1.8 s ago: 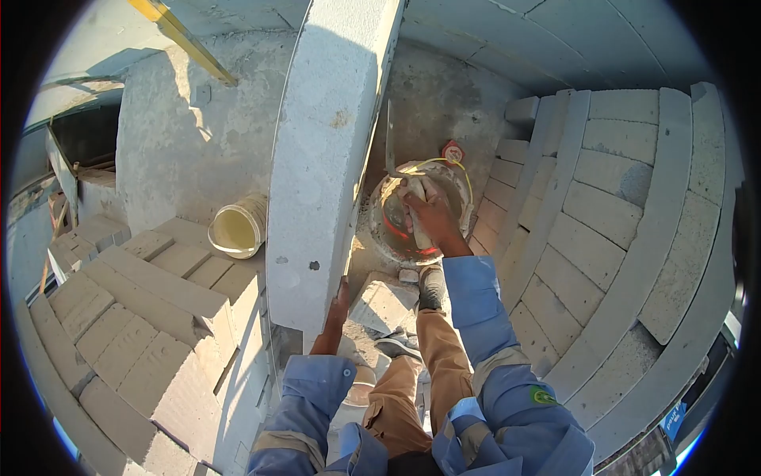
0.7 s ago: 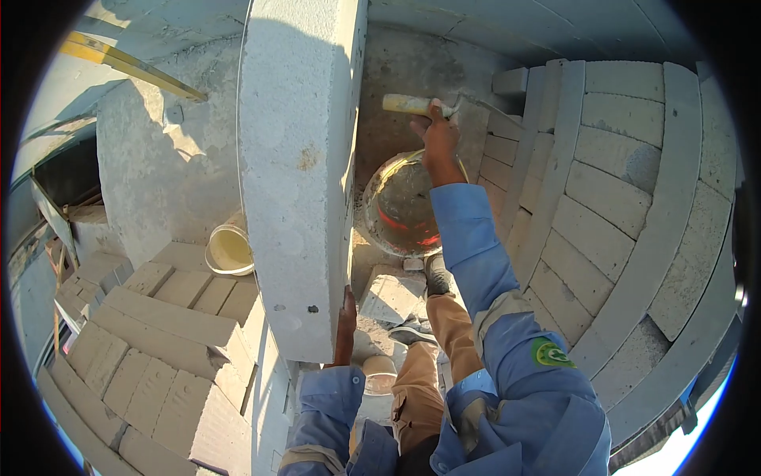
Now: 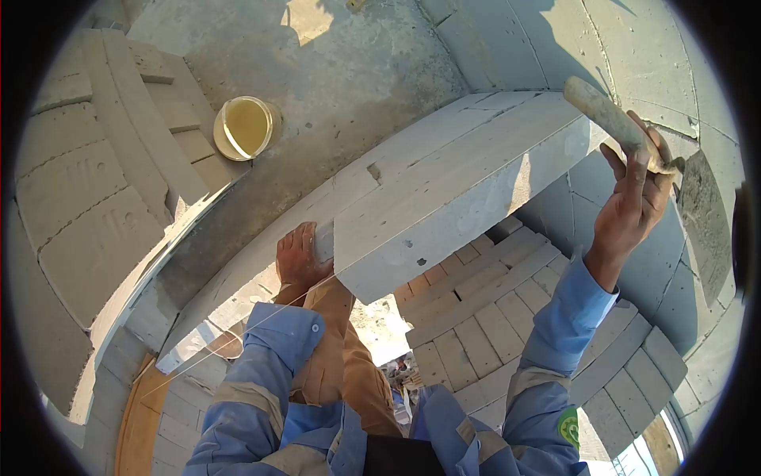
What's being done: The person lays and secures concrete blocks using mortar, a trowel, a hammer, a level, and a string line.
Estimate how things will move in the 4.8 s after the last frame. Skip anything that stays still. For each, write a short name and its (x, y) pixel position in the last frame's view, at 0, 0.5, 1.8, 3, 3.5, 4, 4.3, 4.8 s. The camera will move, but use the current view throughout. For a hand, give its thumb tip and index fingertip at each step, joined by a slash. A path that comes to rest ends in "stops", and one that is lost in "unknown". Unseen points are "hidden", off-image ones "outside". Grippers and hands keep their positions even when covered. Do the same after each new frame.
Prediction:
steel trowel with wooden handle: (672, 173) (428, 54) (422, 46) (412, 39) (655, 142) (469, 246) (447, 244) (444, 239)
right hand: (645, 148)/(643, 126) (433, 76)/(440, 68) (428, 64)/(433, 55) (421, 54)/(423, 48) (644, 169)/(634, 147) (464, 244)/(461, 240) (444, 241)/(437, 238) (442, 235)/(433, 231)

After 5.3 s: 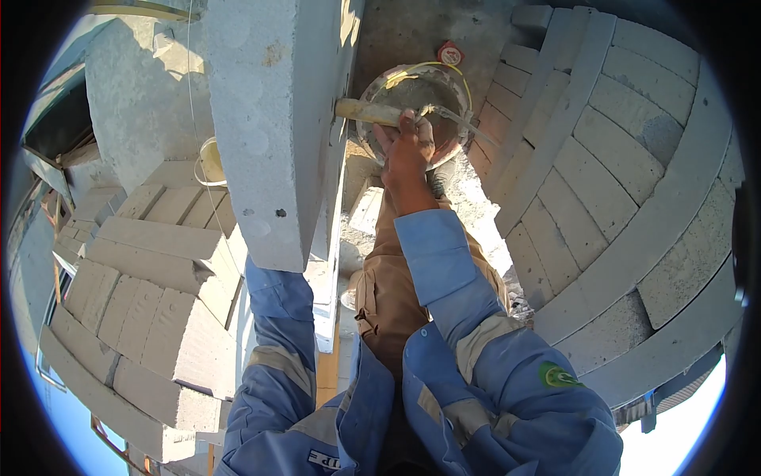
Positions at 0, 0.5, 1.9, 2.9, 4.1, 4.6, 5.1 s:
steel trowel with wooden handle: (422, 113) (423, 114) (427, 115) (431, 118) (433, 106) (437, 113) (437, 111)
right hand: (410, 109)/(406, 110) (407, 112)/(402, 115) (406, 113)/(403, 113) (394, 115)/(396, 111) (400, 109)/(402, 103) (399, 110)/(402, 106) (405, 110)/(406, 107)

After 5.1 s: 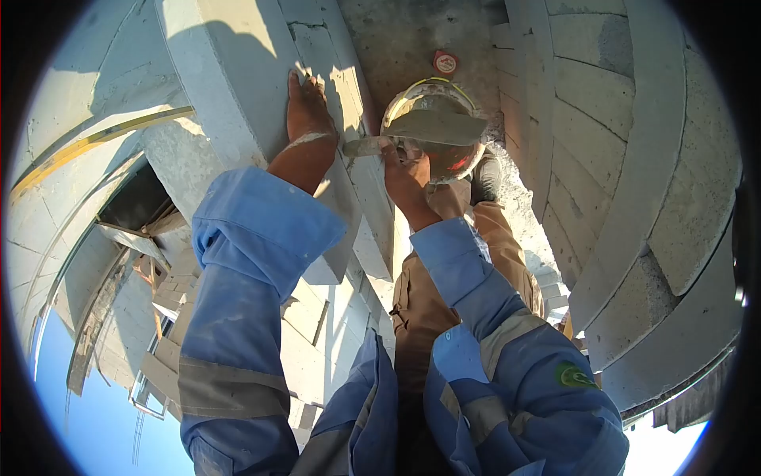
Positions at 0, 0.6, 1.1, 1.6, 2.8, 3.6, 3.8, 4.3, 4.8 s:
steel trowel with wooden handle: (416, 131) (431, 153) (433, 141) (428, 138) (327, 70) (336, 45) (340, 55) (397, 144) (386, 169)
right hand: (387, 142)/(391, 138) (440, 168)/(444, 176) (421, 152)/(428, 156) (442, 164)/(440, 158) (369, 98)/(369, 69) (384, 55)/(379, 33) (394, 66)/(386, 40) (428, 172)/(433, 146) (418, 190)/(420, 167)

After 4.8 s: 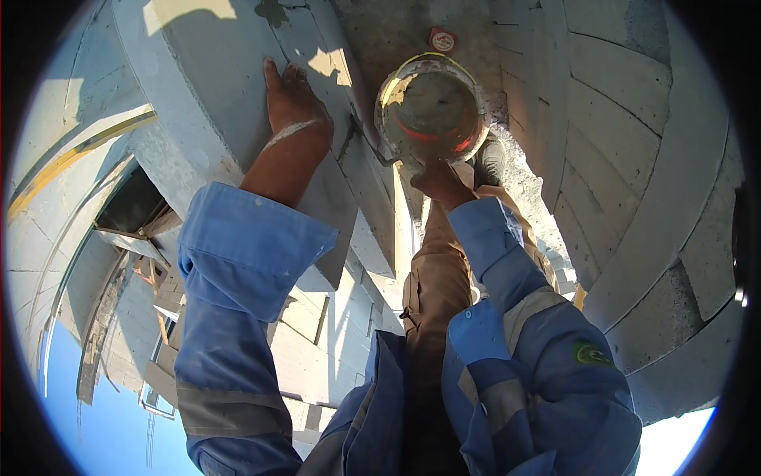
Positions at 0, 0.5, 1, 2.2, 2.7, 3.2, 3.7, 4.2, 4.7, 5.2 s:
steel trowel with wooden handle: (383, 157) (369, 192) (368, 220) (383, 237) (366, 231) (355, 71) (328, 54) (317, 45) (453, 145) (455, 100)
left hand: (317, 107)/(307, 84) (321, 116)/(306, 83) (319, 123)/(306, 81) (318, 117)/(304, 79) (318, 111)/(306, 84) (316, 111)/(308, 92) (311, 102)/(304, 82) (310, 105)/(303, 84) (315, 105)/(305, 88) (408, 276)/(389, 261)
right hand: (419, 179)/(420, 154) (411, 228)/(410, 196) (409, 254)/(409, 221) (420, 267)/(423, 235) (409, 268)/(410, 235) (375, 100)/(384, 80) (371, 77)/(372, 53) (363, 67)/(360, 47) (464, 181)/(475, 163) (462, 120)/(467, 115)

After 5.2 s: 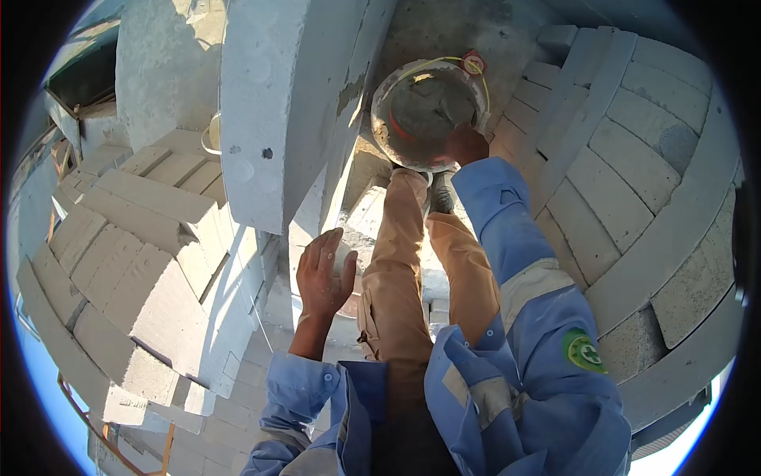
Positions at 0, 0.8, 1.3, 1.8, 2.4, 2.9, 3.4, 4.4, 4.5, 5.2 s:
steel trowel with wooden handle: (455, 117) (419, 147) (413, 170) (305, 250) (300, 301) (305, 304) (310, 283) (333, 222) (324, 231) (321, 235)
left hand: (354, 257)/(341, 231) (344, 263)/(302, 236) (342, 266)/(301, 241) (362, 344)/(342, 326) (377, 351)/(359, 333) (372, 352)/(360, 339) (388, 343)/(379, 330) (398, 336)/(390, 324) (398, 335)/(389, 323) (412, 334)/(405, 322)
right hand: (451, 137)/(457, 135) (422, 181)/(432, 175) (417, 220)/(426, 212) (311, 269)/(308, 259) (317, 321)/(312, 316) (320, 326)/(316, 322) (322, 298)/(322, 293) (359, 246)/(377, 230) (356, 255)/(369, 237) (343, 257)/(365, 238)

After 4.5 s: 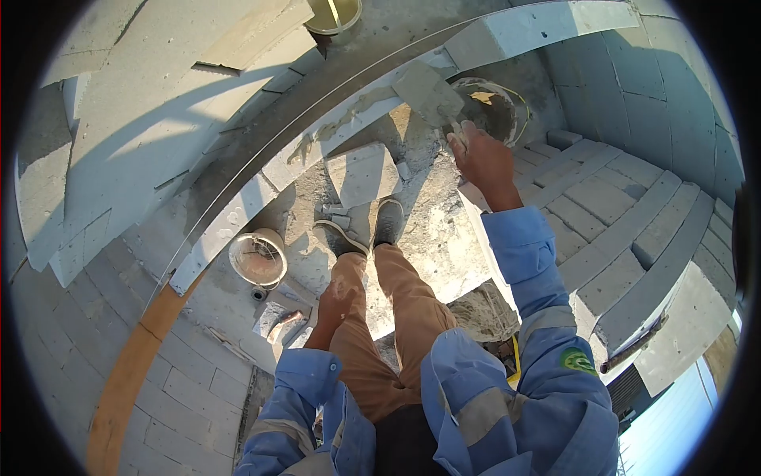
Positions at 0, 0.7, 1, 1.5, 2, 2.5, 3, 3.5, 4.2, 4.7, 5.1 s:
steel trowel with wooden handle: (436, 102) (442, 99) (403, 81) (425, 107) (330, 193) (373, 105) (397, 115) (298, 196) (323, 166) (289, 171) (322, 210)
left hand: (356, 289)/(340, 276) (360, 300)/(353, 286) (359, 295)/(356, 287) (356, 303)/(347, 287) (332, 299)/(321, 284) (268, 319)/(262, 309) (286, 304)/(282, 293) (274, 319)/(267, 304) (278, 313)/(272, 301) (272, 305)/(267, 295) (275, 305)/(272, 301)
right hand: (452, 137)/(468, 133) (458, 124)/(471, 129) (423, 95)/(440, 96) (433, 135)/(430, 145) (343, 224)/(358, 222) (384, 117)/(407, 111) (407, 140)/(418, 144) (313, 222)/(332, 219) (327, 189)/(357, 191) (295, 205)/(318, 203) (323, 242)/(337, 242)

